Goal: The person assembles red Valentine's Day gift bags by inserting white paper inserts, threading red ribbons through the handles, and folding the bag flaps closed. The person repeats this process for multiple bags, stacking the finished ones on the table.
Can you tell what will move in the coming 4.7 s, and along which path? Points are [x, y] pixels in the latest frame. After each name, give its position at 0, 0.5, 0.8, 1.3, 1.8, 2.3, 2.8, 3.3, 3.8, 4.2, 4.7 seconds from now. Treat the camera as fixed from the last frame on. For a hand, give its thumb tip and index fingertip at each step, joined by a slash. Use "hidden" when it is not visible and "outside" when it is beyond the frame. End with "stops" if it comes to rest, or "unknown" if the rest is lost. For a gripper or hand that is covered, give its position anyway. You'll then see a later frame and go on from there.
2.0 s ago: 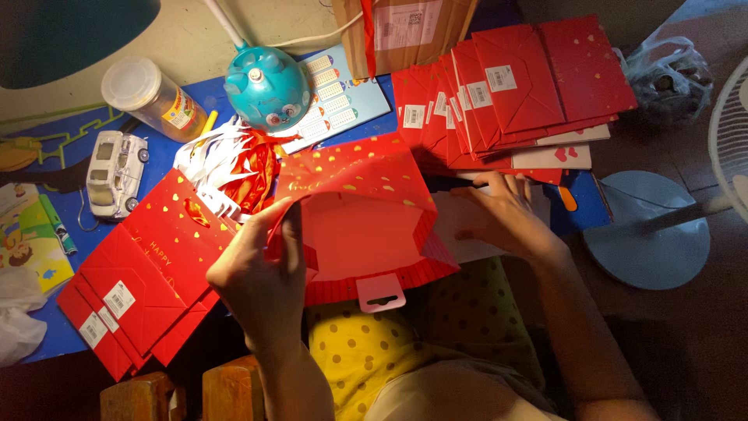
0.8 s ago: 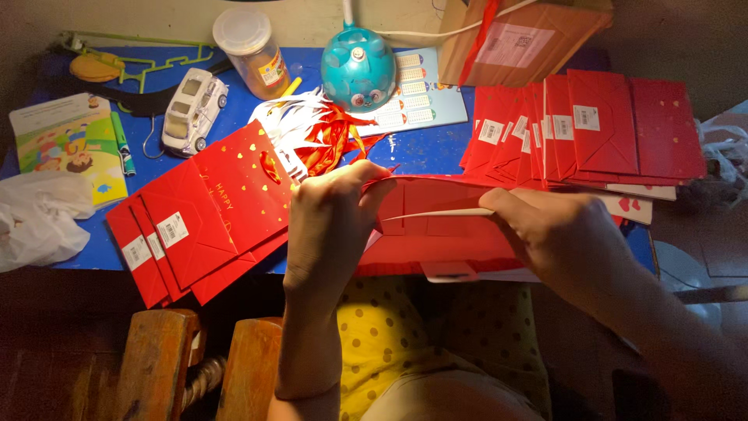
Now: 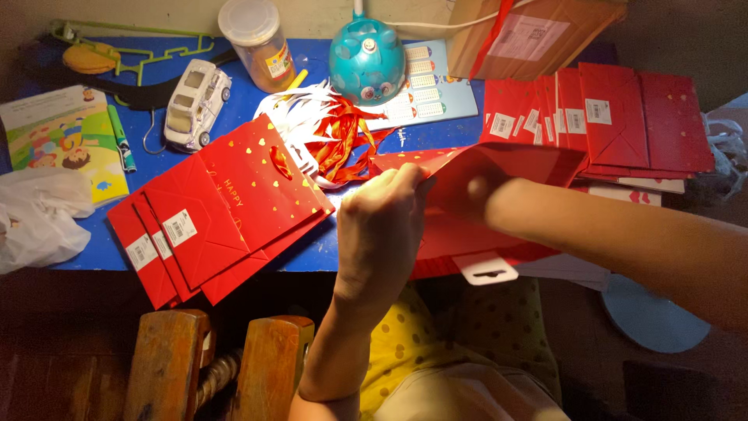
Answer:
red Valentine's gift bag: [473, 210] [471, 191] [472, 185] [455, 180] [445, 147] [431, 137] [430, 141] [475, 160] [470, 170] [481, 177] [496, 185]
left hand: [430, 184]/[420, 183] [417, 173]/[405, 176] [420, 177]/[408, 178] [398, 154]/[385, 137] [361, 168]/[346, 115] [382, 154]/[344, 129] [376, 153]/[343, 123] [422, 191]/[372, 148] [421, 213]/[361, 177] [402, 205]/[397, 190] [431, 226]/[427, 213]
right hand: [455, 200]/[457, 196] [446, 196]/[444, 189] [447, 202]/[444, 191] [442, 225]/[426, 199] [481, 184]/[559, 98] [438, 149]/[487, 93] [440, 137]/[464, 100] [505, 195]/[573, 120] [498, 194]/[493, 185] [525, 220]/[545, 164] [455, 235]/[454, 157]

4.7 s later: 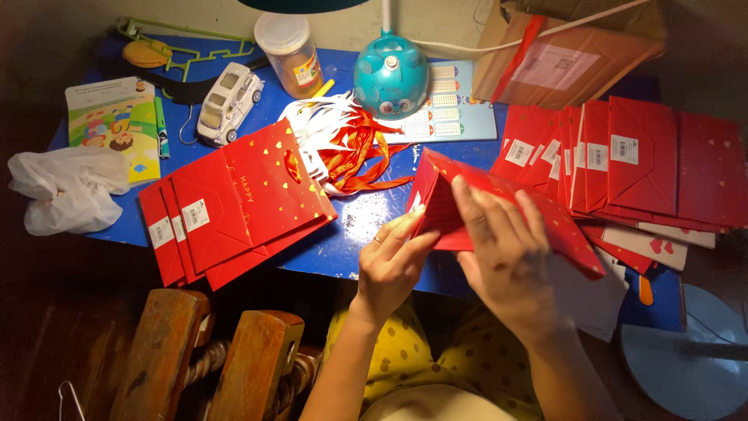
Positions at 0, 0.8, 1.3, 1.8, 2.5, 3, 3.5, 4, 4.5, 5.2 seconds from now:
red Valentine's gift bag: [497, 213] [488, 242] [491, 242] [482, 238] [412, 252] [408, 252] [408, 252] [408, 252] [405, 251] [400, 252]
red ribbon: hidden hidden hidden hidden hidden [366, 172] [435, 215] [531, 231] [620, 349] [442, 279]
left hand: [433, 244]/[430, 231] [396, 205]/[429, 217] [435, 237]/[434, 185] [404, 290]/[420, 249] [422, 250]/[408, 211] [409, 188]/[402, 177] [437, 217]/[435, 215] [442, 231]/[440, 224] [475, 272]/[452, 237] [433, 269]/[433, 273]
right hand: [457, 257]/[459, 180] [451, 292]/[449, 272] [444, 296]/[457, 262] [456, 280]/[439, 264] [417, 299]/[413, 289] [429, 234]/[424, 226] [454, 214]/[448, 205] [645, 247]/[628, 240] [563, 262]/[564, 247] [451, 277]/[456, 272]

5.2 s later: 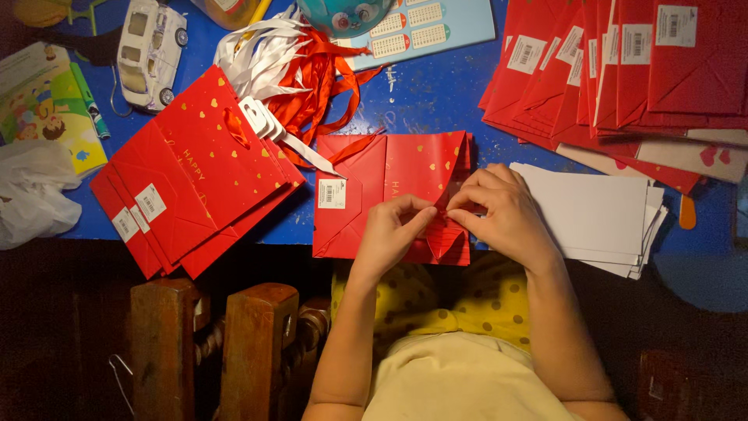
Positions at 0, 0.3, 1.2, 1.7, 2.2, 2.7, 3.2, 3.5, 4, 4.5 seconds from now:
red ribbon: [444, 218] [444, 221] [435, 211] [443, 212] [403, 195] [414, 195] [435, 209] stops
left hand: [433, 209]/[434, 211] [436, 214]/[437, 218] [412, 211]/[410, 207] [427, 211]/[425, 209] [342, 179]/[345, 182] [374, 166]/[374, 170] [430, 176]/[432, 167] [436, 173]/[434, 169] [430, 163]/[435, 160] [429, 169]/[440, 165]
right hand: [453, 215]/[458, 209] [452, 222]/[457, 215] [454, 209]/[468, 200] [456, 207]/[472, 202] [456, 205]/[468, 164] [470, 214]/[447, 211] [466, 185]/[463, 155] [462, 179]/[457, 161] [457, 174]/[457, 166] [473, 158]/[478, 156]

